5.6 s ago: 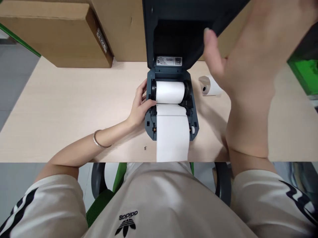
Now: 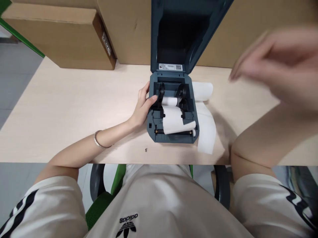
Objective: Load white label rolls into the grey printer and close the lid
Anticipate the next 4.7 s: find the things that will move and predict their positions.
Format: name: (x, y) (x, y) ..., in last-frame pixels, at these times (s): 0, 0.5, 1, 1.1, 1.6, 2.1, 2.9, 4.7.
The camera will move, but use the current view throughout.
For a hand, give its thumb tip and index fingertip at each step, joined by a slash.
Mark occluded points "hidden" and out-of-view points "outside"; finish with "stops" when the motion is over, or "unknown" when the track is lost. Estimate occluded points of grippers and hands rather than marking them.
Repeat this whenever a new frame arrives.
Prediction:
grey printer lid: (183, 30) (181, 74) (179, 100) (178, 102) (176, 103) (177, 102) (177, 102) (186, 23)
left hand: (154, 97)/(151, 80) (141, 88)/(153, 80) (133, 88)/(146, 76) (132, 89)/(146, 75) (153, 99)/(153, 71) (144, 93)/(151, 79) (144, 92)/(154, 84) (159, 105)/(151, 81)

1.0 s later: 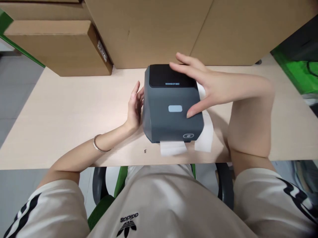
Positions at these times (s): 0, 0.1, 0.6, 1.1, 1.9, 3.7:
grey printer lid: (174, 100) (173, 103) (172, 104) (172, 103) (172, 103) (174, 27)
left hand: (129, 92)/(142, 79) (128, 93)/(141, 79) (148, 101)/(148, 75) (140, 96)/(147, 82) (140, 95)/(150, 87) (156, 107)/(147, 83)
right hand: (181, 114)/(168, 64) (178, 121)/(166, 69) (177, 124)/(163, 75) (198, 114)/(214, 120) (196, 97)/(216, 102) (214, 5)/outside

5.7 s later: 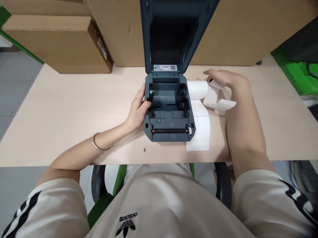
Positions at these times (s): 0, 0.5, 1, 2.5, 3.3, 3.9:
large white label roll: (197, 90) (197, 90) (197, 90) (218, 90) (166, 91) (168, 95)

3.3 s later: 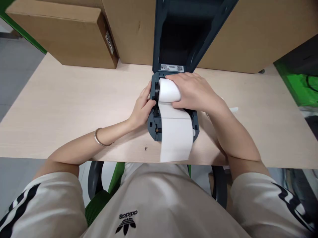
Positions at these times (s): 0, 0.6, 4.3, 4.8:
grey printer lid: (186, 32) (186, 32) (184, 93) (185, 33)
right hand: (174, 102)/(163, 81) (158, 149)/(154, 120) (208, 103)/(211, 101) (210, 43)/(204, 42)

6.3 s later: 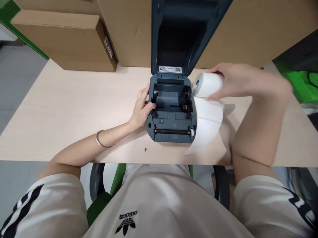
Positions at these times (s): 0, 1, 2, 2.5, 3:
large white label roll: (208, 85) (200, 89) stops

